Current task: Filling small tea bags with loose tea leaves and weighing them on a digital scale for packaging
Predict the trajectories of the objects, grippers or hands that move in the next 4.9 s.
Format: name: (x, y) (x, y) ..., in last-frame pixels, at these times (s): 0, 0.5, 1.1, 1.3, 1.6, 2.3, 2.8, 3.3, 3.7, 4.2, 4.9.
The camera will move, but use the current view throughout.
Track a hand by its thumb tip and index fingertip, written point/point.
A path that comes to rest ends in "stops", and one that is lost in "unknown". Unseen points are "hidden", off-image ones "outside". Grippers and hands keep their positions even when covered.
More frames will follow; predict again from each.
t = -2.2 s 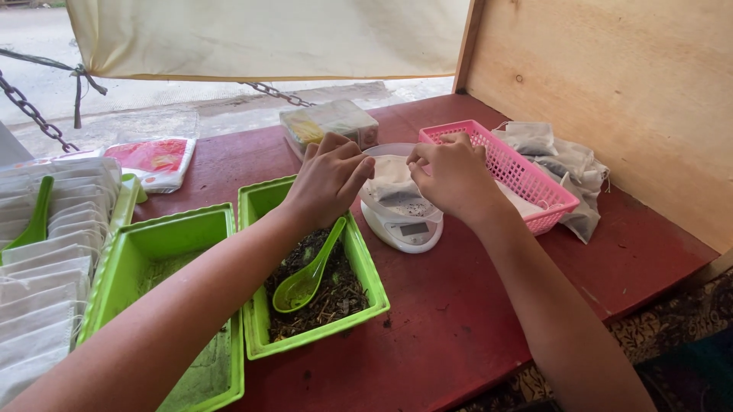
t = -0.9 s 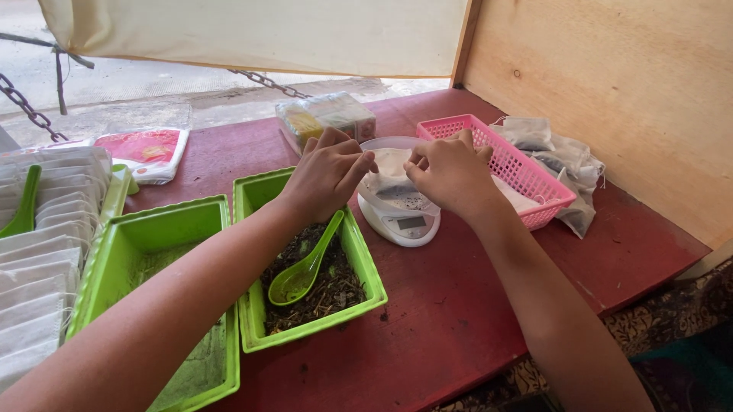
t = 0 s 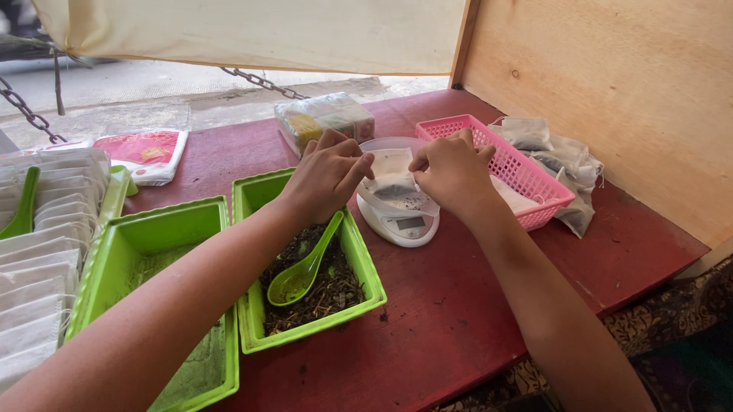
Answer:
white tea bag filled with tea: (392, 179) (391, 178) (393, 151) (392, 155) (389, 140) (314, 201) (145, 261) outside outside outside outside
left hand: (374, 158)/(362, 184) (374, 159)/(364, 184) (361, 144)/(342, 138) (376, 160)/(367, 146) (376, 131)/(373, 135) (296, 197)/(290, 178) (106, 268)/(102, 240) outside outside outside (2, 372)/(23, 339)
right hand: (417, 174)/(413, 173) (415, 169)/(413, 170) (422, 142)/(415, 137) (419, 137)/(412, 130) (413, 128)/(407, 115) (332, 193)/(319, 171) (180, 246)/(158, 239) outside outside outside (236, 179)/(243, 183)

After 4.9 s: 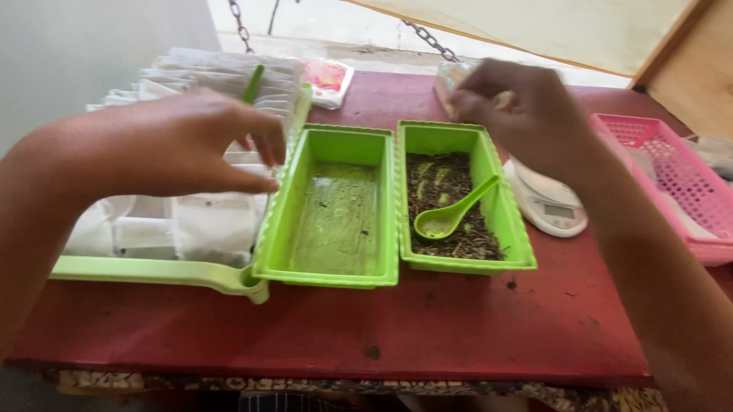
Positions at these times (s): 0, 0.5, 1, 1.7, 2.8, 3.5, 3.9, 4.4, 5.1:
empty white tea bag: hidden hidden hidden hidden (481, 130) (312, 131) (312, 128) (295, 136) (293, 119)
left hand: (271, 189)/(275, 176) (538, 134)/(546, 125) (684, 147)/(645, 139) (654, 138)/(668, 142) (489, 118)/(475, 110) (321, 110)/(326, 98) (316, 105)/(320, 97) (318, 121)/(291, 118) (308, 92)/(317, 95)
right hand: (450, 103)/(452, 109) (668, 153)/(666, 142) (650, 166)/(626, 146) (693, 146)/(671, 146) (510, 97)/(510, 104) (316, 104)/(316, 98) (325, 97)/(319, 95) (328, 106)/(325, 105) (379, 152)/(375, 148)

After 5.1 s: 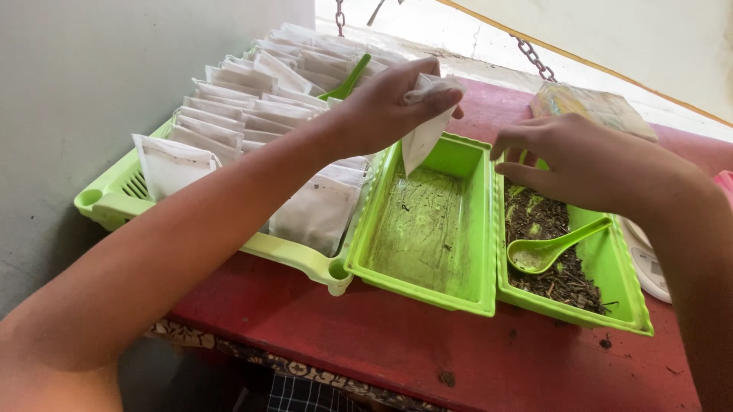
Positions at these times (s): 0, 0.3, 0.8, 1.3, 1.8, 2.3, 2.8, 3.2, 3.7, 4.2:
empty white tea bag: (425, 124) (438, 152) (426, 142) (430, 147) (441, 118) (417, 79) (397, 50) (376, 31) (402, 93) (510, 123)
empty green plastic tub: (427, 223) (427, 223) (427, 223) (427, 223) (427, 223) (427, 223) (436, 193) (486, 134) (606, 113) outside
green plastic soup spoon: (549, 250) (549, 250) (548, 251) (554, 218) (543, 221) (544, 226) stops
left hand: (457, 99)/(453, 103) (453, 128)/(442, 124) (454, 126)/(439, 121) (453, 138)/(442, 129) (445, 80)/(435, 88) (439, 46)/(426, 54) (405, 14)/(400, 22) outside (433, 73)/(413, 72) (530, 130)/(527, 121)
right hand: (500, 175)/(493, 168) (472, 159)/(481, 101) (571, 255)/(556, 236) (574, 202)/(568, 204) (544, 196)/(535, 183) (461, 150)/(461, 151) (509, 121)/(488, 122) (591, 74)/(578, 90) outside/(723, 123) outside

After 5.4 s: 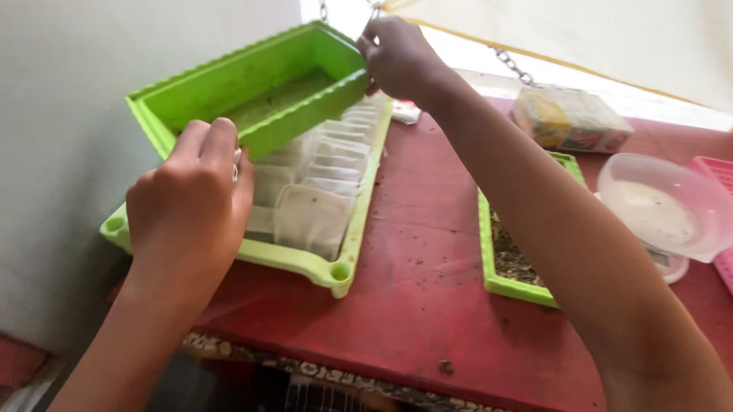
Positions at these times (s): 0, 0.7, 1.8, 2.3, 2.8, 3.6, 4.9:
empty white tea bag: (236, 167) hidden (591, 180) (572, 173) (584, 198) (569, 197) (596, 138)
empty green plastic tub: (254, 95) (254, 112) (254, 112) (254, 112) hidden hidden hidden
green plastic soup spoon: (528, 219) (528, 219) (528, 219) (528, 219) (561, 250) (591, 211) (563, 204)
left hand: (238, 155)/(224, 154) (271, 163)/(258, 147) (610, 172)/(611, 165) (583, 145)/(574, 150) (596, 166)/(591, 179) (564, 167)/(568, 169) (610, 121)/(594, 122)
right hand: (360, 41)/(364, 64) (442, 106)/(437, 87) (615, 193)/(607, 181) (612, 242)/(562, 217) (602, 245)/(579, 236) (631, 203)/(644, 194) (610, 200)/(618, 192)

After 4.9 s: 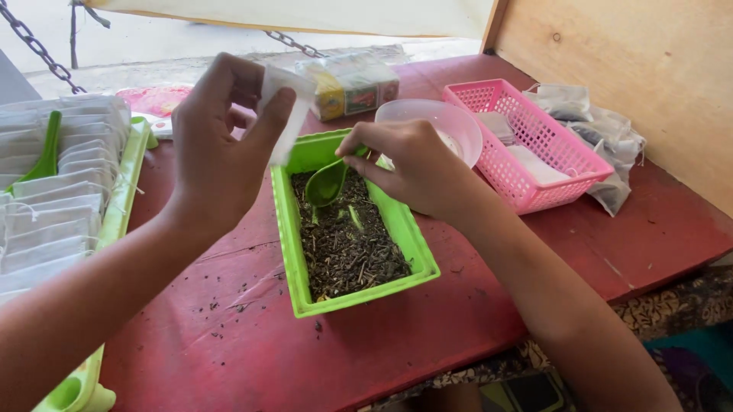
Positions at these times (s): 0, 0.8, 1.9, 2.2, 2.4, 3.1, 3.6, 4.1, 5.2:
empty white tea bag: (284, 113) (235, 153) (232, 146) (240, 145) (234, 149) (212, 143) (226, 144) (252, 146) (245, 155)
green plastic soup spoon: (330, 180) (264, 185) (272, 176) (248, 191) (254, 195) (288, 210) (296, 212) (319, 182) (322, 198)
left hand: (287, 91)/(271, 97) (220, 133)/(204, 134) (225, 131)/(218, 109) (238, 127)/(221, 103) (246, 134)/(220, 121) (231, 124)/(205, 145) (253, 144)/(234, 138) (271, 145)/(250, 147) (269, 164)/(253, 146)
right hand: (345, 166)/(344, 157) (311, 165)/(301, 161) (318, 137)/(310, 139) (307, 161)/(296, 158) (316, 166)/(300, 165) (317, 183)/(314, 181) (319, 199)/(320, 179) (335, 171)/(347, 157) (344, 178)/(337, 177)

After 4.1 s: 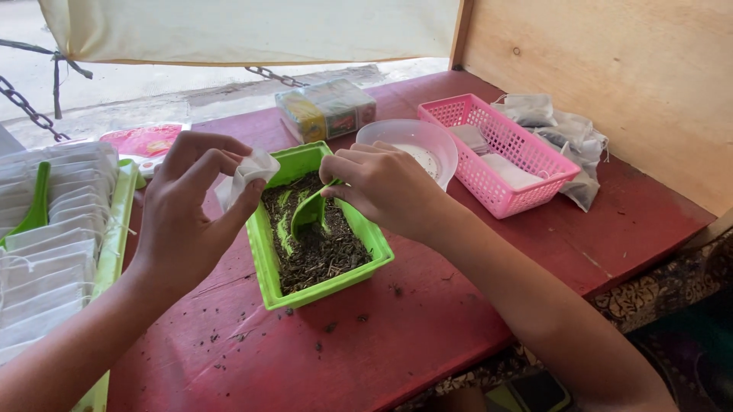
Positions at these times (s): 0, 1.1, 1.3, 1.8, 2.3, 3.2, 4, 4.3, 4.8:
empty white tea bag: (245, 181) (239, 189) (237, 188) (261, 182) (251, 195) (260, 214) (264, 218) (258, 215) (252, 212)
green plastic soup spoon: (312, 209) (316, 223) (310, 204) (319, 188) (316, 187) (320, 201) (321, 235) (315, 237) (310, 232)
left hand: (263, 178)/(243, 181) (262, 195)/(246, 180) (268, 189)/(252, 175) (269, 186)/(273, 180) (274, 201)/(253, 198) (293, 225)/(279, 202) (292, 238)/(279, 207) (287, 231)/(272, 204) (272, 210)/(263, 210)
right hand: (324, 196)/(334, 182) (333, 201)/(327, 201) (329, 185)/(321, 178) (329, 177)/(329, 174) (339, 177)/(317, 181) (343, 180)/(309, 183) (322, 192)/(311, 197) (320, 198)/(311, 204) (320, 192)/(305, 196)

